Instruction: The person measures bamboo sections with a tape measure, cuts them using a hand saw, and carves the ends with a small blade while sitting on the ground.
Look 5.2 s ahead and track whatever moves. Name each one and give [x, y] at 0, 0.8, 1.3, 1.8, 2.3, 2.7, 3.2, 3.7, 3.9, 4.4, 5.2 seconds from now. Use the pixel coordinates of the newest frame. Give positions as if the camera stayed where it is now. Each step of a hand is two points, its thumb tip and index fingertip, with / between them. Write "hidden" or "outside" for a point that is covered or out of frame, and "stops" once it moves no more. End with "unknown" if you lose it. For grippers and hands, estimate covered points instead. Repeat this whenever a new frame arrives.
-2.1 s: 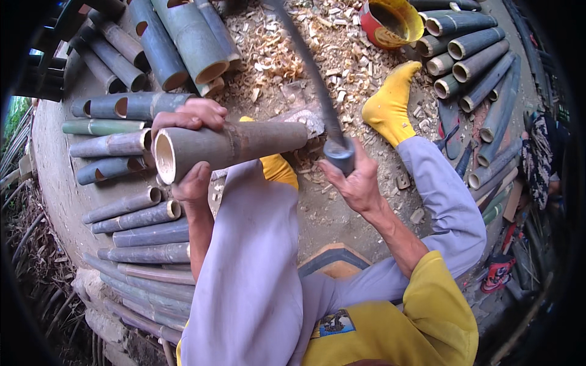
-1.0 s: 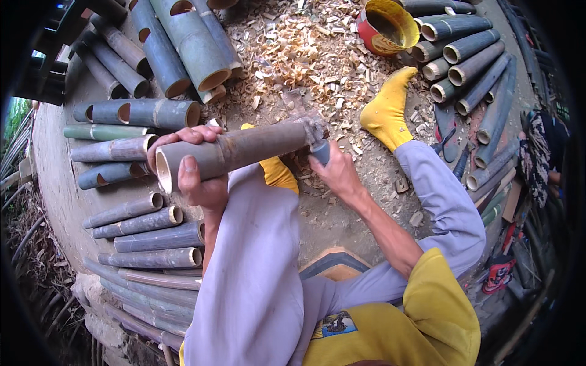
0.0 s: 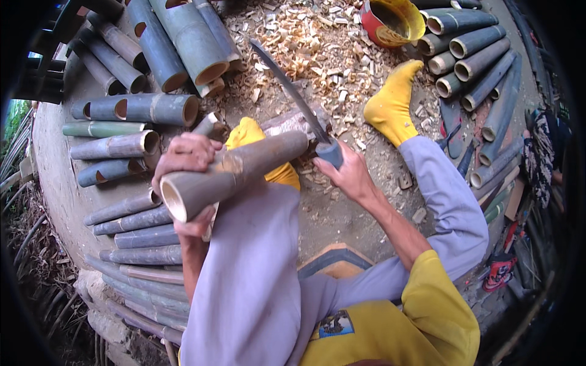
brown bamboo tube: [234, 171] [267, 188] [285, 201] [288, 216] [295, 233] [289, 209] [295, 205] [275, 99] [261, 127] [174, 119] [236, 128]
machete with gray handle: [299, 101] [287, 133] [304, 147] [358, 105] [328, 114] [317, 123] [330, 210] [356, 114] [354, 120] [333, 114] [317, 85]
left hand: [218, 215]/[202, 165] [275, 201]/[247, 166] [292, 221]/[260, 190] [299, 241]/[276, 207] [300, 262]/[290, 227] [300, 225]/[281, 194] [301, 224]/[281, 194] [298, 131]/[268, 92] [255, 149]/[254, 91] [154, 111]/[134, 86] [198, 113]/[187, 91]
right hand: [319, 161]/[329, 148] [322, 224]/[338, 191] [325, 244]/[345, 211] [343, 249]/[365, 217] [336, 250]/[353, 220] [339, 253]/[355, 217] [325, 233]/[342, 206] [351, 191]/[360, 184] [350, 189]/[357, 184] [342, 192]/[353, 175] [325, 168]/[341, 149]

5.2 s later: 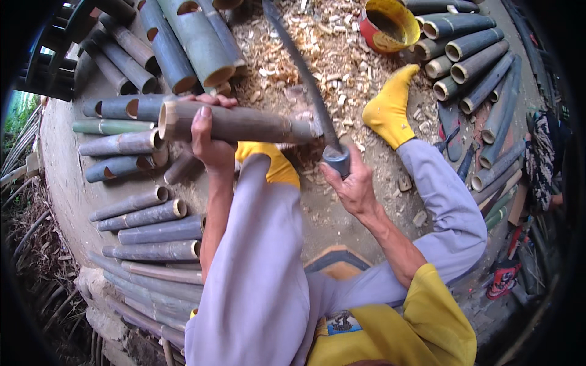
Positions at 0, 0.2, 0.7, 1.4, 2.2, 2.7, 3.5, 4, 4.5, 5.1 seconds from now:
brown bamboo tube: [236, 124] [241, 125] [236, 134] [230, 132] [233, 140] [228, 134] [230, 140] [228, 134] [229, 139] [235, 142]
machete with gray handle: [311, 87] [313, 125] [300, 107] [321, 78] [304, 91] [304, 88] [299, 95] [300, 97] [305, 78] [306, 122]
left hand: [202, 110]/[193, 91] [211, 118]/[198, 92] [222, 133]/[204, 98] [186, 127]/[177, 108] [214, 149]/[192, 114] [178, 130]/[170, 114] [196, 152]/[180, 117] [170, 131]/[158, 114] [179, 147]/[168, 120] [198, 161]/[185, 120]
right hand: [320, 164]/[336, 147] [315, 157]/[329, 144] [318, 156]/[328, 147] [322, 161]/[339, 143] [319, 154]/[330, 146] [318, 157]/[331, 144] [318, 148]/[329, 142] [318, 156]/[329, 146] [322, 152]/[329, 143] [314, 156]/[323, 148]

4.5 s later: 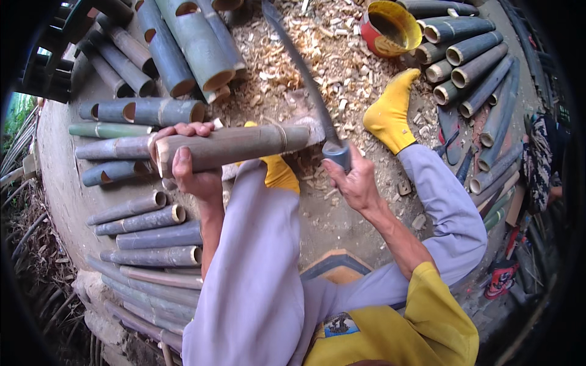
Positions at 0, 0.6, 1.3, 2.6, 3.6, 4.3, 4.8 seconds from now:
brown bamboo tube: [233, 146] [238, 151] [233, 143] [238, 162] [229, 153] [277, 119] [183, 123]
machete with gray handle: [309, 84] [309, 128] [295, 89] [311, 82] [445, 106] [439, 120] [446, 123]
left hand: [181, 156]/[169, 126] [201, 171]/[187, 128] [182, 136]/[163, 124] [212, 182]/[179, 143] [177, 165]/[169, 152] [248, 242]/[242, 228] [273, 251]/[265, 236]
right hand: [325, 159]/[332, 150] [317, 163]/[325, 154] [316, 169]/[329, 154] [323, 164]/[329, 156] [424, 115]/[427, 114] [410, 130]/[436, 130] [430, 130]/[434, 120]

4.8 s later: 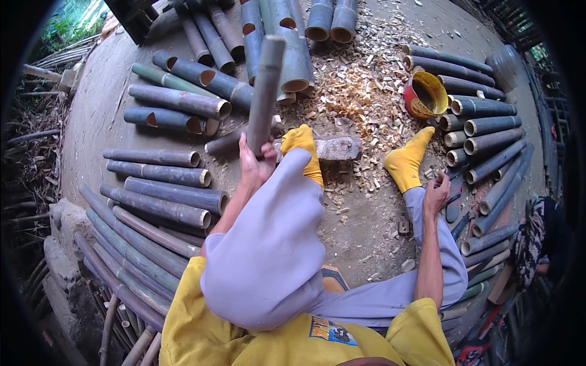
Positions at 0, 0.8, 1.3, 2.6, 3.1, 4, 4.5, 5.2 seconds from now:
brown bamboo tube: [266, 96] [268, 60] stops
pale notched wooden block: [328, 148] [328, 148] [304, 146] [185, 159] [181, 164] [188, 165] stops
dark notched wooden block: [342, 129] [342, 129] [342, 129] [343, 142] [328, 167] [360, 117] [355, 108] [355, 108]
long blue-gray bamboo pole: [304, 44] [304, 44] [304, 44] [304, 44] [304, 44] [304, 44] [302, 39] [319, 43]
left hand: [278, 237]/[278, 219] [268, 209]/[266, 186] [288, 153]/[293, 133] [203, 167]/[181, 167] [193, 169]/[169, 173] [199, 167]/[176, 171] [197, 171]/[177, 173] [198, 167]/[172, 170]
right hand: [434, 181]/[439, 174] [442, 224]/[446, 215] [416, 227]/[420, 218] [332, 165]/[348, 150] [344, 184]/[335, 168] [377, 127]/[368, 117] [313, 87]/[314, 73] [343, 87]/[341, 74]

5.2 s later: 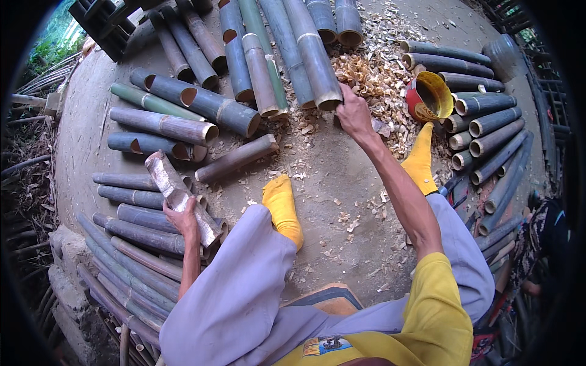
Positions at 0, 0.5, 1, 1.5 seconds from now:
long green bamboo pole: [262, 50] [262, 50] [262, 54] [263, 82]
left hand: [192, 198]/[165, 201] [192, 202]/[165, 205] [192, 202]/[165, 204] [190, 184]/[172, 173]
right hand: [342, 98]/[339, 83] [295, 109]/[287, 96] [287, 116]/[284, 92] [300, 157]/[298, 122]

